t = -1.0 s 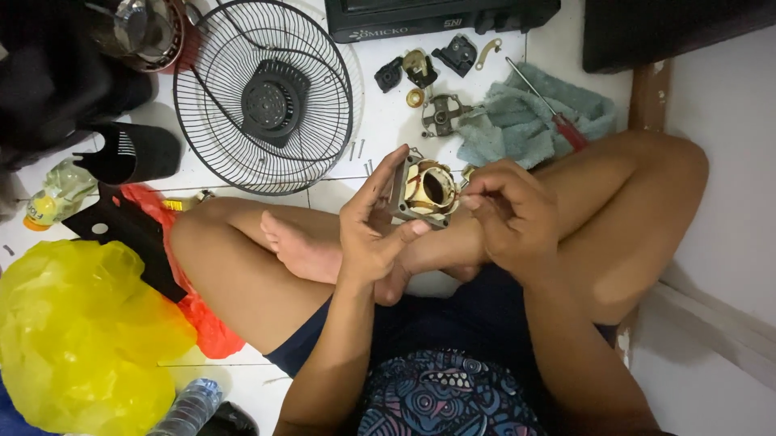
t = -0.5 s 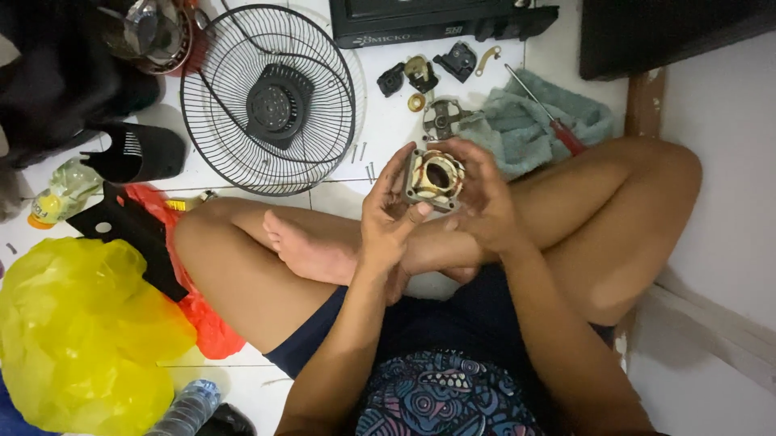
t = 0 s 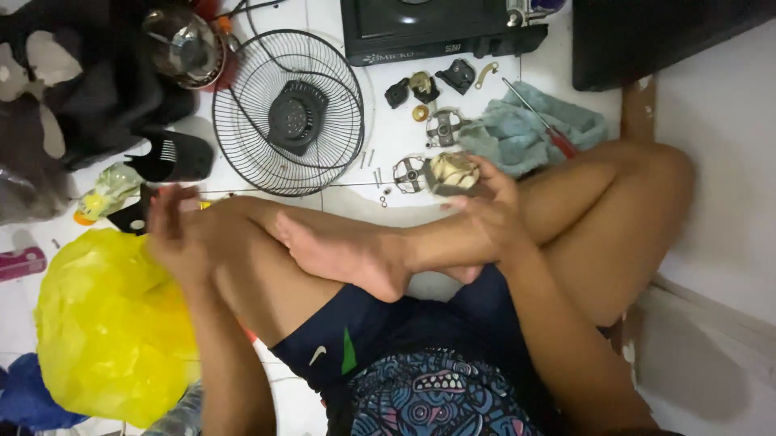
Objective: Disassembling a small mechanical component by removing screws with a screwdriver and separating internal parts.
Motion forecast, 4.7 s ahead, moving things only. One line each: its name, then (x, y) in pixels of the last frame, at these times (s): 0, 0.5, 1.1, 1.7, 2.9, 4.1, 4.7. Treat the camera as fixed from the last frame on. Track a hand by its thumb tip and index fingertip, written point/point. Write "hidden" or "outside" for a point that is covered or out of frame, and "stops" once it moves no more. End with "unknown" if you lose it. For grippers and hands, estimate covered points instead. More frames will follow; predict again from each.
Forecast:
square metal fan motor stator: (451, 173) (500, 168) (477, 166) (470, 165) (407, 138) (417, 142) (419, 159)
left hand: (199, 211)/(176, 189) (164, 252)/(175, 239) (177, 264)/(186, 249) (143, 241)/(152, 223) (351, 121)/(416, 101) (376, 133)/(417, 107) (378, 145)/(423, 115)
right hand: (456, 203)/(463, 157) (500, 196)/(511, 152) (476, 191)/(489, 147) (466, 191)/(482, 145) (411, 180)/(435, 116) (456, 169)/(462, 160) (456, 203)/(465, 195)

